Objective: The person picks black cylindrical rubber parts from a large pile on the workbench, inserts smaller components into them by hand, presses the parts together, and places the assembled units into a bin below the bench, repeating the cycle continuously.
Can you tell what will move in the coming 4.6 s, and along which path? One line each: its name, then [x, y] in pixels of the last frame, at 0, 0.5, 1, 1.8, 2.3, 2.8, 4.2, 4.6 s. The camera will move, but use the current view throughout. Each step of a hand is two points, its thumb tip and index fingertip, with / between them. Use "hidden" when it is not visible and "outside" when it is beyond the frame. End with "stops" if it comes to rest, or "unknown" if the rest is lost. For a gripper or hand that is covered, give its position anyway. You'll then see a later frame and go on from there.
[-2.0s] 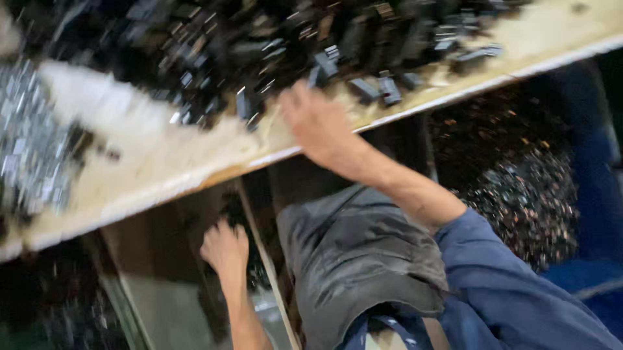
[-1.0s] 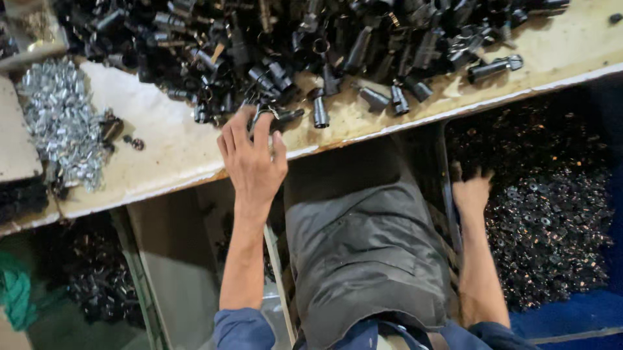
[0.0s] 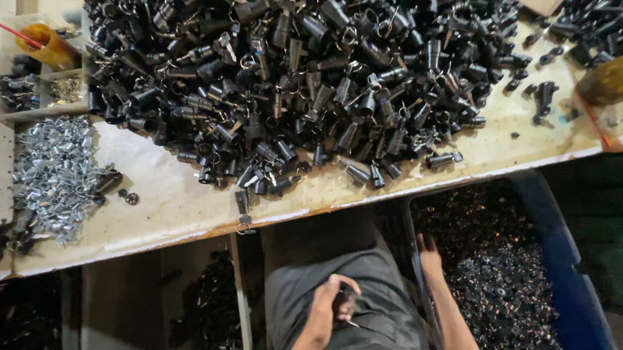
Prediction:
handful of small black contact discs: hidden hidden [459, 252] [373, 282] [354, 276] [351, 279] [364, 269] [378, 273]
black cylindrical lock barrel with key: [343, 298] [360, 278] [326, 272] [325, 267] [324, 275] hidden hidden hidden
black cylindrical lock barrel with key: [280, 186] [280, 186] [280, 186] [280, 186] [280, 186] [280, 186] [278, 183] [308, 248]
left hand: [336, 274]/[355, 290] [374, 285]/[373, 276] [343, 277]/[338, 267] [335, 273]/[333, 247] [329, 280]/[328, 250] [236, 271]/[241, 271] [296, 193]/[289, 176] [326, 255]/[303, 228]
right hand: [414, 215]/[424, 215] [417, 236]/[418, 226] [466, 216]/[452, 212] [368, 256]/[359, 250] [332, 273]/[333, 266] [343, 253]/[330, 256] [360, 251]/[346, 237] [373, 251]/[361, 241]

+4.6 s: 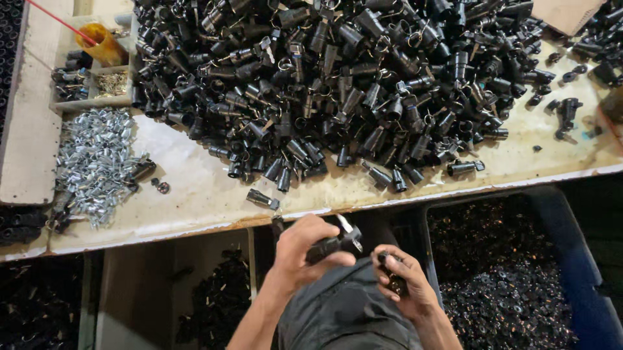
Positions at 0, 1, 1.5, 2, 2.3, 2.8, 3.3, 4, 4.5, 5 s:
handful of small black contact discs: [394, 279] [374, 276] [374, 280] [368, 286] [379, 276] [393, 279] [387, 268] [373, 290] [370, 276] [367, 275]
black cylindrical lock barrel with key: [329, 247] [341, 274] [343, 278] hidden hidden hidden hidden hidden hidden hidden
black cylindrical lock barrel with key: [259, 198] [259, 198] [259, 198] [259, 198] [259, 198] [286, 228] [319, 262] [342, 283] hidden hidden
left hand: [347, 255]/[325, 227] [346, 283]/[347, 247] [351, 285]/[349, 254] [255, 276]/[249, 265] [367, 310]/[384, 288] [287, 223]/[287, 200] [318, 275]/[322, 258] [346, 290]/[347, 263] [288, 281]/[293, 280] [290, 193]/[272, 189]
right hand: [390, 256]/[378, 247] [353, 280]/[353, 267] [353, 276]/[354, 270] [362, 260]/[351, 258] [375, 259]/[366, 255] [389, 258]/[381, 250] [388, 262]/[382, 254] [352, 286]/[357, 275] [354, 264]/[350, 254] [371, 256]/[358, 250]

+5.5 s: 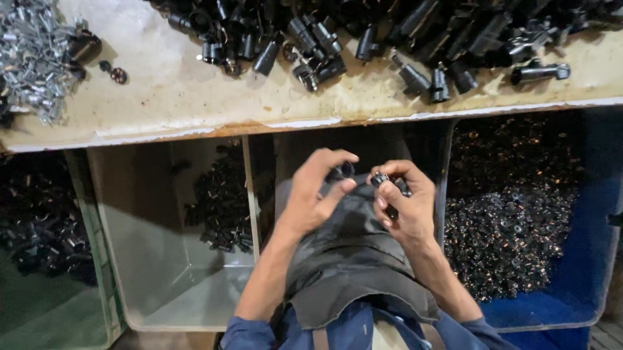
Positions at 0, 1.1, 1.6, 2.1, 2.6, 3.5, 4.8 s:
handful of small black contact discs: [393, 196] [372, 203] [367, 203] [379, 197] [388, 185] [368, 195] [355, 185]
black cylindrical lock barrel with key: [330, 70] [330, 70] [330, 70] [318, 61] [340, 176] [339, 185] [324, 170]
left hand: [351, 182]/[350, 155] [251, 161]/[253, 160] [327, 88]/[321, 61] [325, 75]/[317, 59] [346, 180]/[349, 164] [339, 191]/[342, 164] [308, 154]/[316, 163]
right hand: [380, 188]/[385, 171] [364, 180]/[353, 168] [358, 183]/[346, 174] [373, 174]/[360, 165] [382, 163]/[377, 155] [347, 180]/[350, 177] [334, 175]/[341, 175]

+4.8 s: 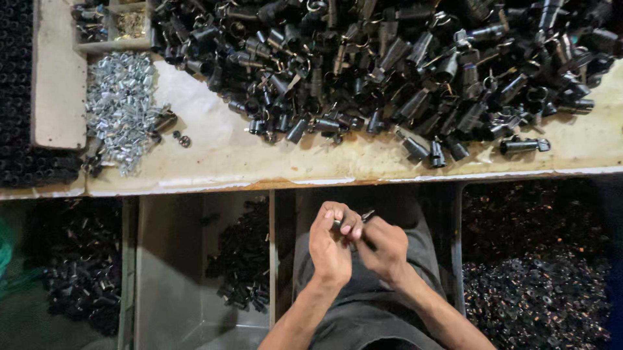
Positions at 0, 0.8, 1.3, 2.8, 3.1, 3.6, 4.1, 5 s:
handful of small black contact discs: [369, 241] [371, 254] [400, 243] [383, 247] [385, 232] hidden hidden [379, 246]
black cylindrical lock barrel with key: [327, 125] [327, 125] [365, 214] [356, 242] [349, 240] [338, 237] hidden hidden
black cylindrical lock barrel with key: [351, 122] [351, 122] [351, 122] [351, 122] [351, 122] [351, 122] [351, 122] [358, 224]
left hand: [328, 211]/[334, 219] [329, 151]/[321, 125] [361, 217]/[370, 196] [362, 242]/[362, 221] [263, 226]/[269, 232] [327, 223]/[335, 231] [279, 237]/[279, 238] [361, 225]/[357, 207]
right hand: [350, 231]/[356, 231] [360, 223]/[359, 224] [394, 222]/[390, 210] [369, 235]/[368, 233] [390, 222]/[379, 216] [347, 248]/[353, 245] [342, 238]/[335, 233] [377, 235]/[373, 224]

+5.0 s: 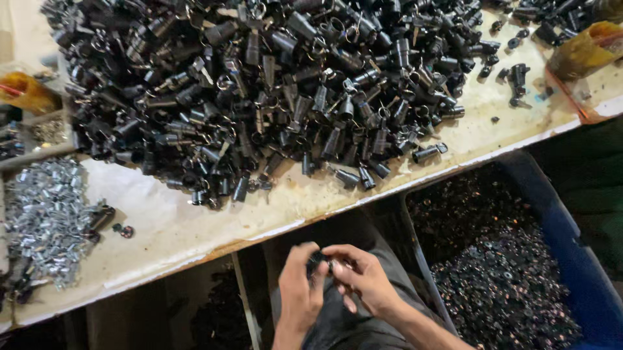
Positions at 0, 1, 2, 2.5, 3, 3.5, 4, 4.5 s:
handful of small black contact discs: [343, 276] hidden hidden hidden [339, 270] [350, 272] [348, 266] [347, 263]
black cylindrical lock barrel with key: [316, 262] [312, 280] [307, 282] [308, 279] hidden hidden hidden hidden
black cylindrical lock barrel with key: [273, 164] [273, 164] [273, 164] [273, 164] [273, 164] [293, 214] [316, 266] [316, 279]
left hand: [319, 261]/[310, 246] [320, 281]/[315, 258] [312, 283]/[305, 261] [313, 279]/[302, 256] [230, 297]/[227, 297] [285, 168]/[268, 155] [324, 276]/[315, 253] [312, 289]/[309, 275]
right hand: [337, 266]/[331, 256] [319, 273]/[321, 270] [309, 272]/[311, 276] [307, 263]/[309, 268] [330, 253]/[323, 245] [344, 253]/[332, 250] [338, 268]/[338, 255] [324, 267]/[320, 264]

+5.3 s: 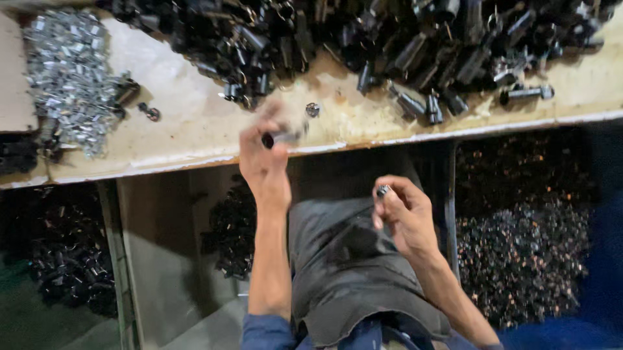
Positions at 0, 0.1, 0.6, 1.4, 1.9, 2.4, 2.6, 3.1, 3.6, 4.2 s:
black cylindrical lock barrel with key: [278, 139] [315, 179] [361, 215] hidden hidden hidden hidden hidden hidden hidden
bunch of black lock barrels with keys: [434, 99] [434, 99] [434, 99] [434, 99] [434, 99] [434, 99] [434, 99] [434, 68] [338, 57] [376, 80]
left hand: [290, 139]/[283, 130] [328, 178]/[322, 162] [370, 225]/[370, 182] [302, 219]/[306, 218] [361, 159]/[338, 117] [317, 146]/[291, 107] [508, 133]/[538, 98] [502, 98]/[510, 66] [375, 129]/[385, 106] [352, 116]/[364, 99]
right hand: [383, 192]/[378, 180] [381, 196]/[381, 181] [371, 212]/[371, 206] [363, 204]/[358, 199] [445, 190]/[462, 194] [456, 198]/[470, 199] [458, 197]/[472, 193] outside [377, 15]/outside [418, 64]/[427, 48]

